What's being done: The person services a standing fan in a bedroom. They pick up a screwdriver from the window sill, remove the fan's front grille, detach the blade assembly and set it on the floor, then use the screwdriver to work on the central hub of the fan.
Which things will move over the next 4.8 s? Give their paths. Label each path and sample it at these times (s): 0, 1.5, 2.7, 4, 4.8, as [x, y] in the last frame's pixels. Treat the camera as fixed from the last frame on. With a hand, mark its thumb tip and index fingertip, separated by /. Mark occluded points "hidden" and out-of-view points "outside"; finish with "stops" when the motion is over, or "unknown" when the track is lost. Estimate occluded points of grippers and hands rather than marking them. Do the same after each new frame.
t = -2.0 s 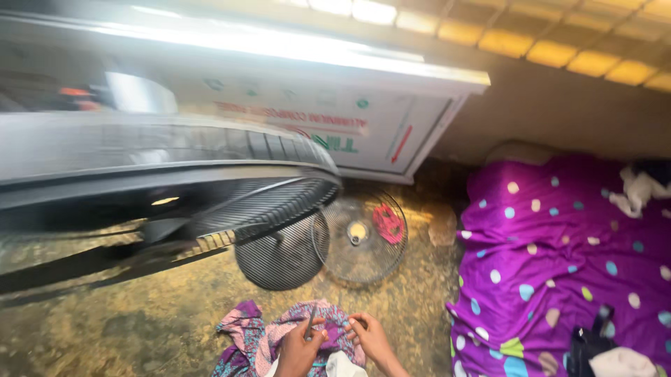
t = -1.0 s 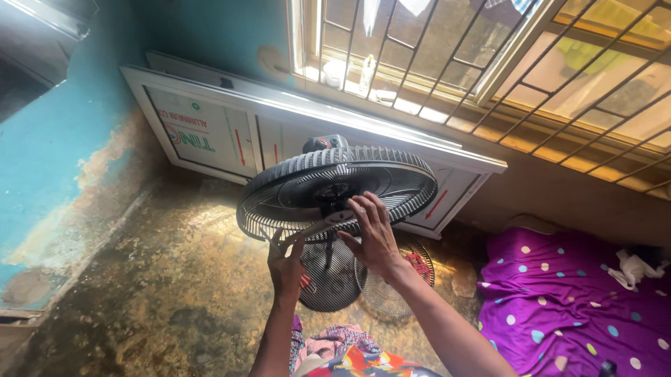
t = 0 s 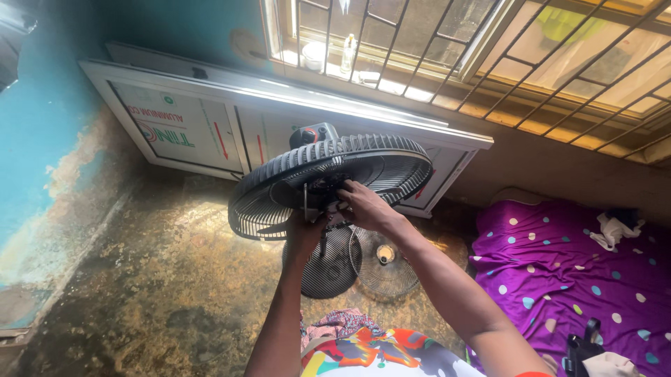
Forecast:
red and white handled screwdriver: [306, 207] [318, 212] [311, 217] [310, 244] [364, 288]
black fan blade assembly: [327, 207] [335, 210] [330, 212] [324, 239] [420, 270]
left hand: [329, 211]/[318, 198] [339, 218]/[330, 207] [327, 221]/[323, 211] [339, 249]/[336, 238] [404, 293]/[411, 262]
right hand: [343, 214]/[338, 193] [345, 220]/[342, 198] [341, 193]/[337, 198] [368, 204]/[362, 203] [430, 275]/[420, 273]

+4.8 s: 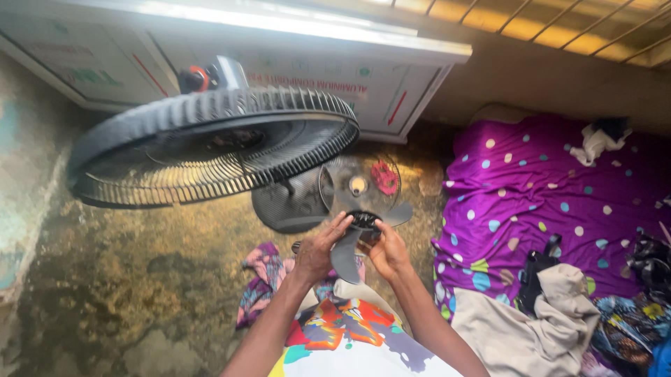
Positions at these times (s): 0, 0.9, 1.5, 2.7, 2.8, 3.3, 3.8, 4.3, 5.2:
red and white handled screwdriver: [298, 249] [349, 266] [355, 264] [349, 243] [340, 244] [276, 261] [260, 242] [279, 252] [296, 251]
black fan blade assembly: [363, 222] [370, 216] [361, 202] [347, 200] stops
left hand: [343, 249]/[349, 218] [357, 260]/[349, 242] [362, 258]/[358, 244] [342, 256]/[351, 250] [333, 257]/[342, 251] [273, 260]/[284, 243] [255, 265]/[254, 232] [277, 269]/[276, 237] [299, 265]/[296, 245]
right hand: [379, 222]/[369, 219] [373, 219]/[377, 220] [366, 207]/[366, 206] [392, 206]/[381, 205] [370, 214]/[360, 212] [338, 204]/[329, 198] [313, 227]/[309, 219] [318, 238]/[316, 227] [324, 243]/[336, 234]

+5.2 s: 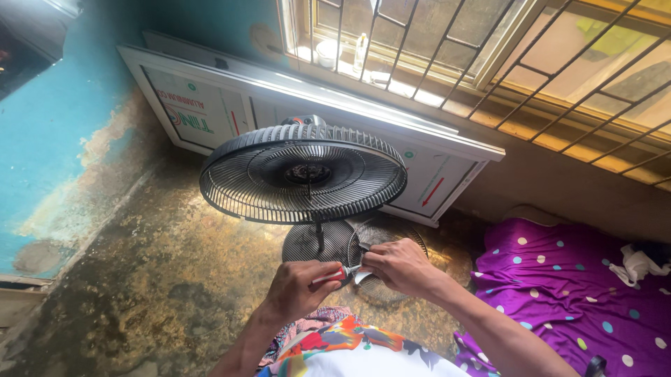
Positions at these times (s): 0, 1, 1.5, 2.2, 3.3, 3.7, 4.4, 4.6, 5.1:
red and white handled screwdriver: [338, 273] [299, 249] [305, 234] [291, 234] stops
left hand: [338, 285]/[339, 267] [300, 253]/[303, 252] [306, 241]/[309, 240] [294, 243]/[297, 241] [291, 242]/[295, 240] [289, 240]/[295, 240] [279, 241]/[291, 235] [280, 242]/[293, 237] [288, 241]/[293, 238]
right hand: [362, 273]/[374, 268] [320, 252]/[321, 235] [320, 216]/[314, 218] [316, 198]/[312, 201] [314, 191]/[317, 208] [311, 191]/[311, 207] stops

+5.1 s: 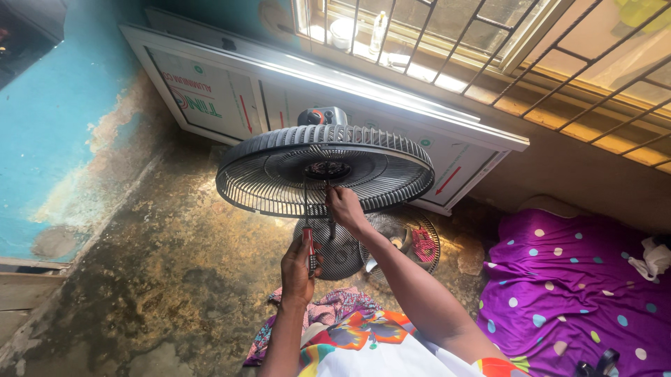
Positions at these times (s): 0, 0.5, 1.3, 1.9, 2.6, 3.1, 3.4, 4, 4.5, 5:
left hand: [306, 239]/[311, 235] [307, 240]/[311, 233] [300, 242]/[308, 232] [302, 236]/[305, 222] [305, 232]/[298, 217] [295, 233]/[306, 237] [317, 238]/[298, 235] [312, 239]/[307, 237] [313, 242]/[316, 241] [291, 239]/[307, 236]

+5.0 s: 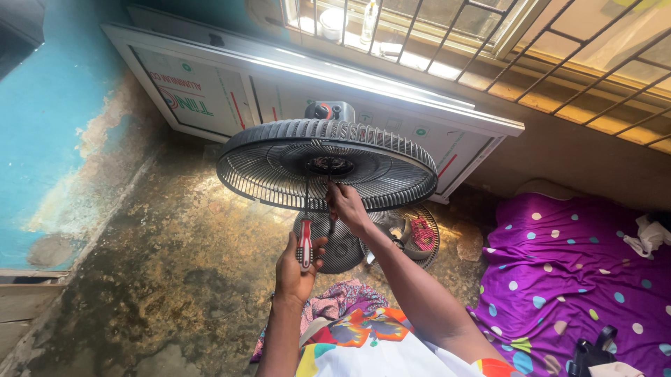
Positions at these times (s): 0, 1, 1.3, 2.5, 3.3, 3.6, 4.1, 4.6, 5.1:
left hand: [292, 235]/[307, 231] [304, 244]/[302, 233] [295, 241]/[302, 241] [293, 247]/[294, 238] [287, 243]/[297, 242] [298, 242]/[298, 239] [301, 247]/[301, 240] [300, 247]/[302, 247] [299, 246]/[305, 246]
right hand: [332, 180]/[328, 199] [303, 209]/[301, 218] [302, 213]/[299, 215] [302, 213]/[298, 216] [303, 219]/[296, 218] [300, 216]/[295, 218] [298, 216]/[296, 219] [299, 218]/[299, 218] [300, 219]/[302, 219]

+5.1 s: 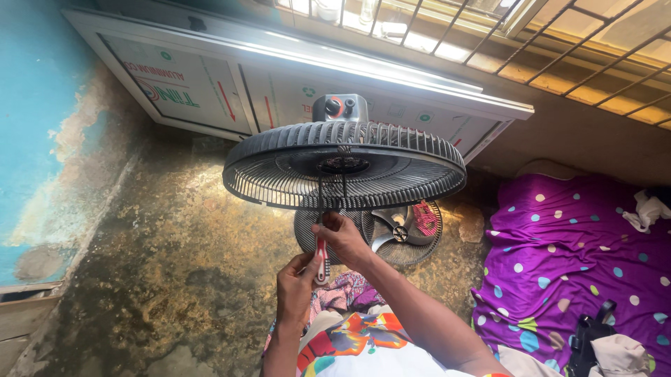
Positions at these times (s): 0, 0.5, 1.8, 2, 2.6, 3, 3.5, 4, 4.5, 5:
red and white handled screwdriver: [321, 247] [320, 246] [310, 266] [318, 261] [326, 242] [329, 240] [330, 240] [334, 239] [339, 239] [339, 236]
left hand: [316, 256]/[322, 254] [318, 256]/[324, 252] [307, 276]/[315, 275] [317, 272]/[322, 271] [333, 253]/[332, 248] [336, 250]/[333, 244] [340, 250]/[335, 245] [347, 252]/[330, 241] [352, 252]/[334, 237] [344, 249]/[342, 238]
right hand: [315, 227]/[315, 225] [320, 220]/[318, 218] [327, 187]/[328, 188] [351, 209]/[344, 208] [352, 206]/[346, 217] [351, 205]/[345, 216] [352, 205]/[347, 215] [351, 208]/[346, 218] [350, 210]/[344, 218] [346, 211]/[338, 221]

